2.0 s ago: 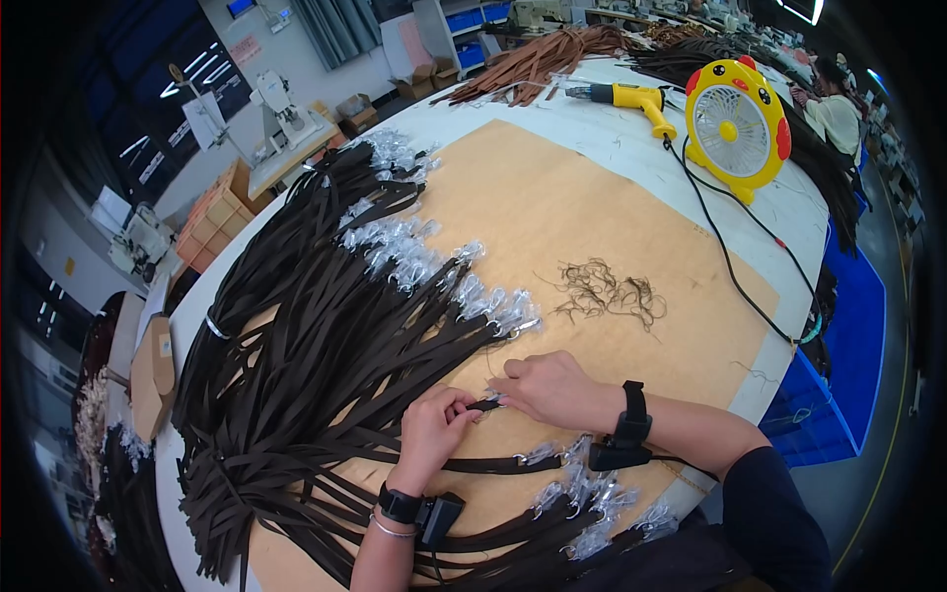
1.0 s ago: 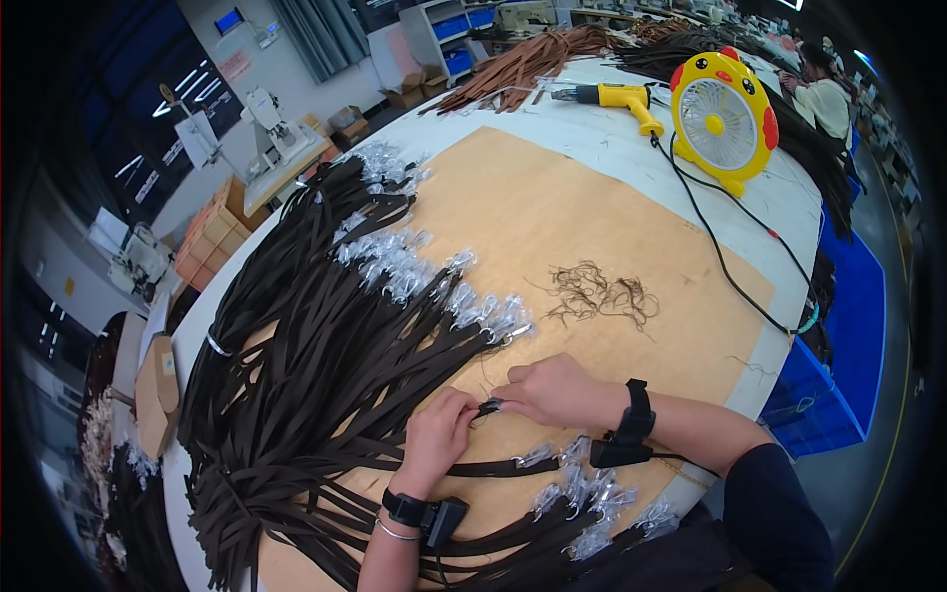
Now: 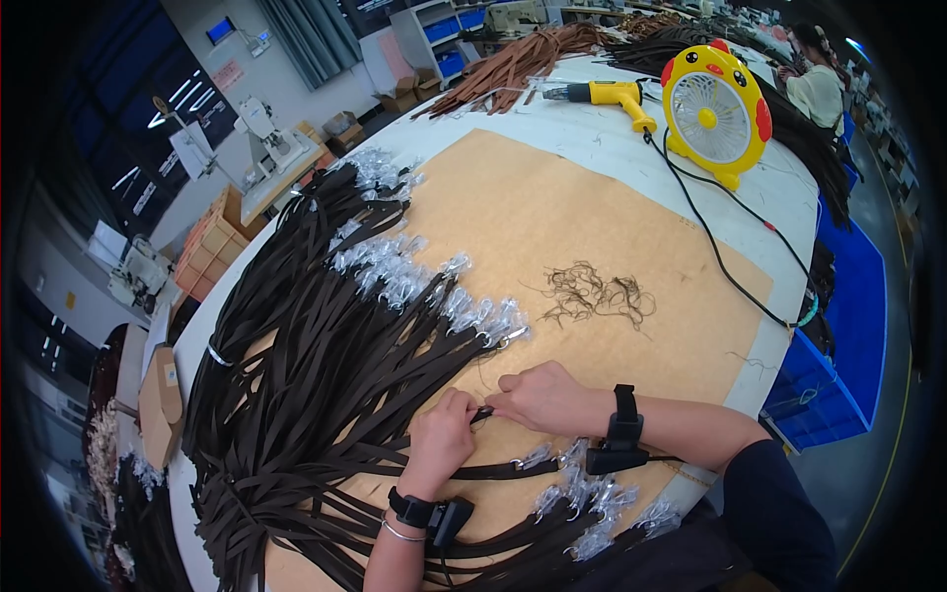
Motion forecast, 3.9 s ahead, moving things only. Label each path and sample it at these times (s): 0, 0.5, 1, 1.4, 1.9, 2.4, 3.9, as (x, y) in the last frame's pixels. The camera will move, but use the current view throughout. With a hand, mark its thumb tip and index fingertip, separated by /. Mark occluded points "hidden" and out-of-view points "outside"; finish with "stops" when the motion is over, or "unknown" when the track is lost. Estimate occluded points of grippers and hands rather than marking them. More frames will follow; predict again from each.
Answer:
right hand: (504, 416)/(508, 406) (500, 417)/(495, 405) (500, 416)/(492, 404) (498, 418)/(495, 406) (505, 405)/(502, 390) (505, 402)/(505, 390) (494, 414)/(489, 401)

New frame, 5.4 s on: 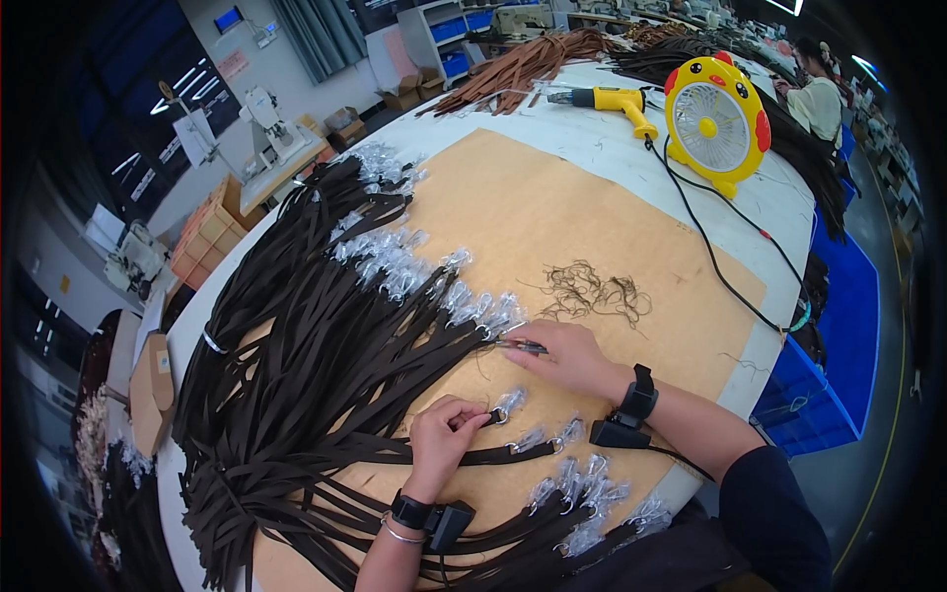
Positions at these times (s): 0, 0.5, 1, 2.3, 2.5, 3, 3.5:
small metal thread snips: (524, 346) (503, 395) hidden (511, 407) (515, 398) (475, 381) (518, 381)
dark strap with metal clasp: (487, 419) (484, 413) (484, 414) (478, 419) (477, 415) (466, 404) (486, 424)
left hand: (489, 420)/(480, 410) (476, 414)/(471, 413) (475, 414)/(472, 412) (465, 401)/(471, 381) (460, 407)/(462, 379) (471, 418)/(463, 393) (478, 438)/(487, 419)
right hand: (518, 350)/(513, 337) (506, 422)/(508, 409) (504, 422)/(502, 410) (504, 419)/(501, 404) (526, 398)/(520, 390) (484, 381)/(473, 372) (532, 387)/(512, 371)

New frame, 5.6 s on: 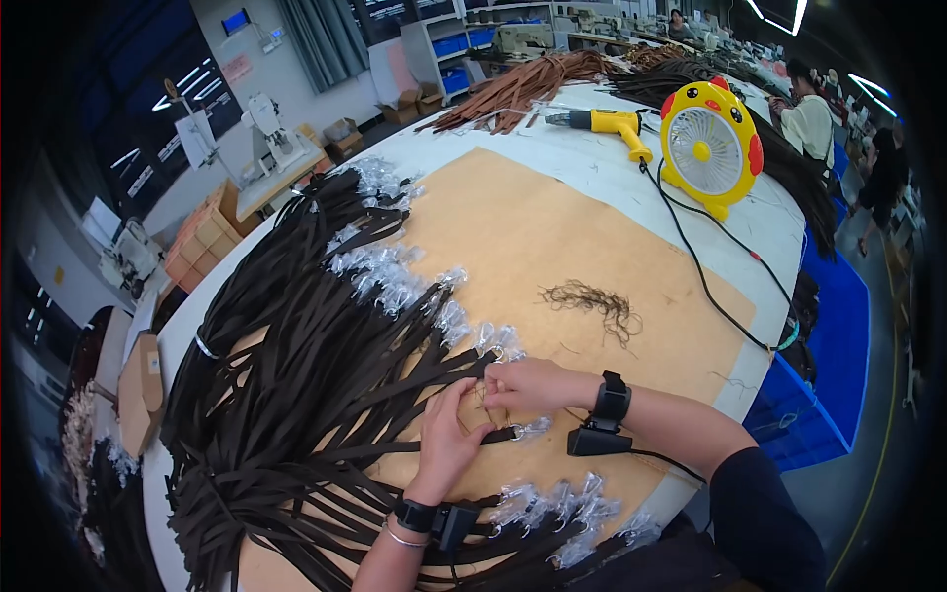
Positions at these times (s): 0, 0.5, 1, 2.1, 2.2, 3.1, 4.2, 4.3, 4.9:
left hand: (489, 426)/(472, 381) (494, 441)/(494, 414) (494, 435)/(497, 428) (489, 428)/(492, 424) (489, 427)/(492, 424) (491, 428)/(493, 425) (472, 424)/(478, 425) (468, 420)/(473, 421) (465, 400)/(467, 395)
right hand: (487, 403)/(497, 393) (527, 411)/(533, 397) (523, 439)/(528, 426) (519, 438)/(522, 426) (519, 437)/(521, 426) (517, 435)/(519, 424) (493, 433)/(499, 427) (493, 432)/(499, 426) (499, 443)/(503, 421)

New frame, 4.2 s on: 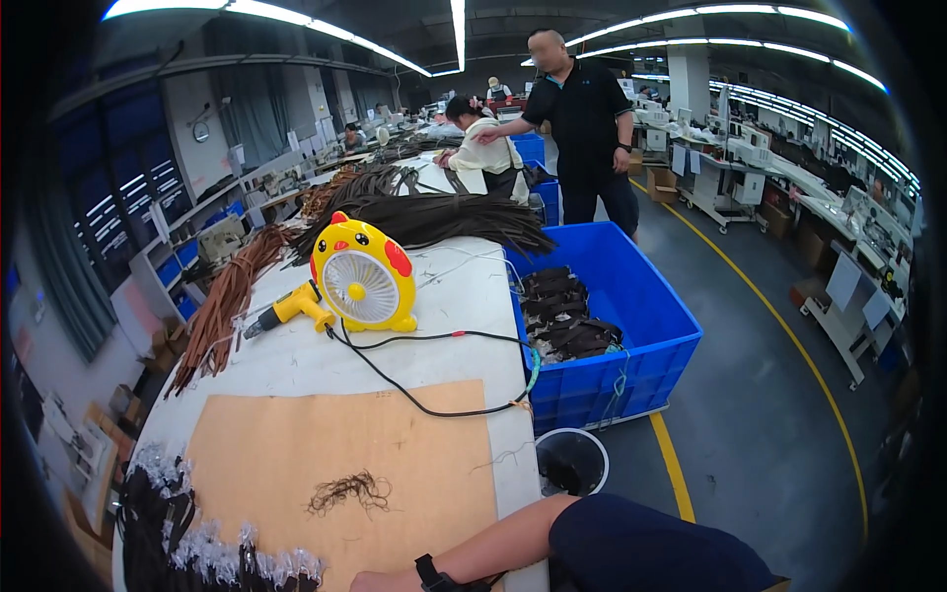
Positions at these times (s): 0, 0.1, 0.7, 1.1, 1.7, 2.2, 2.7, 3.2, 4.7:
small metal thread snips: hidden hidden hidden outside (376, 589) outside outside outside hidden
right hand: outside outside outside outside outside/(376, 590) outside outside outside outside

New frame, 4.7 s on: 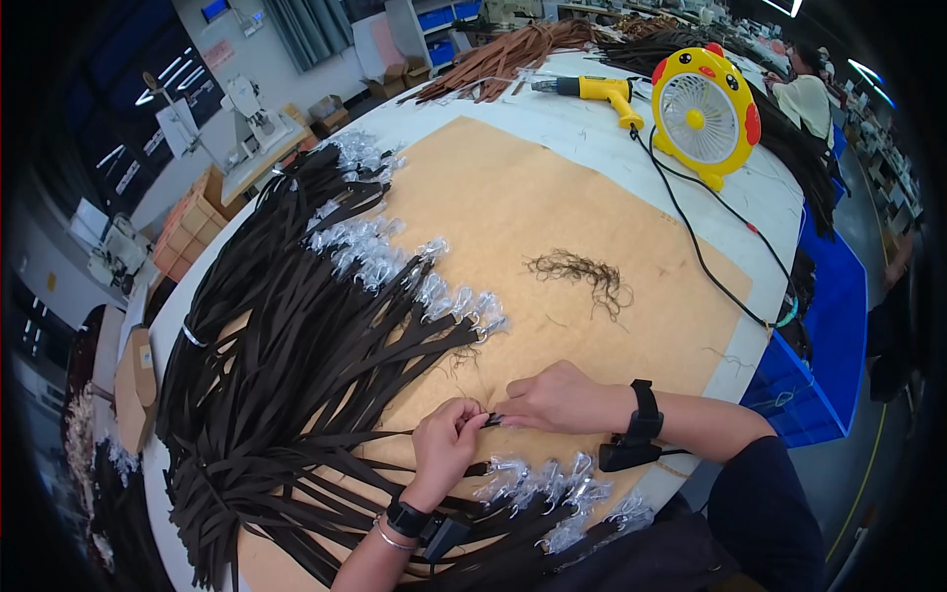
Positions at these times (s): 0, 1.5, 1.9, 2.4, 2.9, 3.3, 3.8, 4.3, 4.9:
small metal thread snips: hidden hidden (516, 402) (473, 378) (494, 395) (485, 409) (482, 414) (481, 418) (483, 424)
dark strap with metal clasp: (490, 420) (481, 425) (478, 426) (477, 425) (474, 417) (468, 409) (468, 411) (468, 414) (467, 422)
left hand: (480, 417)/(476, 416) (469, 421)/(468, 422) (464, 389)/(470, 386) (454, 419)/(450, 397) (474, 425)/(466, 415) (461, 415)/(466, 414) (464, 415)/(469, 416) stops
right hand: (508, 426)/(504, 412) (500, 433)/(502, 420) (508, 420)/(507, 405) (478, 387)/(476, 372) (504, 408)/(494, 383) (501, 422)/(490, 398) (497, 423)/(483, 399) (499, 425)/(482, 405) (499, 427)/(482, 418)

